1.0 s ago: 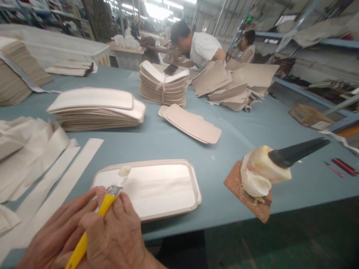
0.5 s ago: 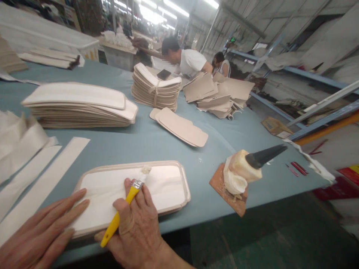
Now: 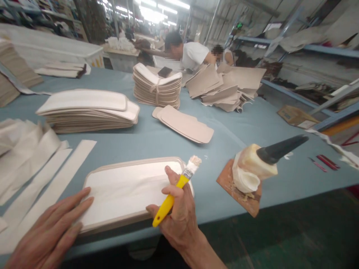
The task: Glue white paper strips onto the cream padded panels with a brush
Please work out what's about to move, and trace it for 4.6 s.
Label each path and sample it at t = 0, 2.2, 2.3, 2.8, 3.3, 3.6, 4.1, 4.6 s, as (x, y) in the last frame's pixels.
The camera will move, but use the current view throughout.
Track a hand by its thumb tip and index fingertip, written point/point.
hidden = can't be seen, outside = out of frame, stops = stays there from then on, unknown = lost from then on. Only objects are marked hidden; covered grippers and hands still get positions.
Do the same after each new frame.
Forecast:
yellow-handled glue brush: (176, 191) (185, 149) (185, 150) (185, 151) (186, 152) (187, 151) (179, 154) (176, 153)
right hand: (149, 201)/(160, 193) (173, 155)/(177, 149) (174, 155)/(177, 149) (173, 156)/(177, 150) (174, 156)/(178, 149) (175, 156)/(178, 150) (156, 172)/(167, 162) (155, 175)/(165, 160)

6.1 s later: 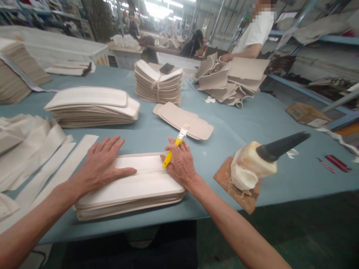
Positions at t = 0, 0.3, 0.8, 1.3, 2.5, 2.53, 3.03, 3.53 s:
yellow-handled glue brush: (176, 146) (180, 146) (195, 143) (206, 177) (199, 184) (199, 184) (198, 189) (190, 186)
left hand: (135, 167)/(124, 140) (144, 167)/(133, 141) (164, 164)/(158, 140) (167, 164)/(163, 149) (146, 153)/(142, 145) (142, 152)/(139, 145) (91, 176)/(90, 183) (86, 191)/(82, 189)
right hand: (165, 155)/(166, 151) (168, 152)/(170, 148) (182, 144)/(185, 141) (192, 175)/(198, 173) (183, 183)/(190, 180) (183, 183)/(190, 180) (182, 188)/(187, 187) (171, 189)/(174, 187)

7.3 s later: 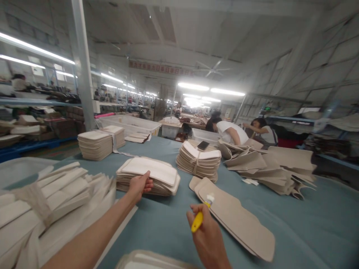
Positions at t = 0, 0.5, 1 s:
yellow-handled glue brush: (203, 213) (184, 186) (179, 182)
right hand: (191, 212)/(194, 215) (178, 181)/(180, 185) (173, 178)/(176, 181)

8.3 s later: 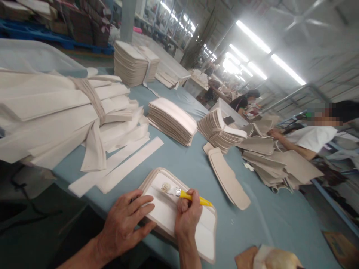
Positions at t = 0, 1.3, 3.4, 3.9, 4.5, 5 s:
yellow-handled glue brush: (186, 196) (174, 197) (244, 255) outside (214, 256) (189, 237)
left hand: (148, 216)/(152, 209) (152, 221)/(162, 218) (149, 221)/(161, 214) unknown
right hand: (197, 190)/(189, 195) (179, 189)/(172, 197) (238, 241)/(232, 242) (219, 260)/(215, 254) (208, 243)/(203, 241) (181, 231)/(177, 229)

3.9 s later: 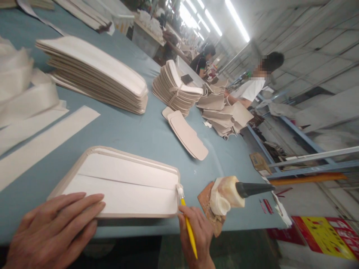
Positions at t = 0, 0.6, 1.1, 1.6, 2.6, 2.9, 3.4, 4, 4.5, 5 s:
yellow-handled glue brush: (186, 217) (168, 217) (134, 217) (95, 222) (96, 167) (101, 157) (132, 162) (169, 173) (195, 185) (200, 196)
right hand: (177, 215)/(174, 211) (161, 209)/(157, 208) (120, 216)/(121, 213) (78, 230)/(90, 228) (90, 152)/(91, 168) (97, 148)/(97, 163) (129, 153)/(126, 164) (168, 164)/(162, 174) (194, 176)/(187, 185) (203, 189)/(194, 194)

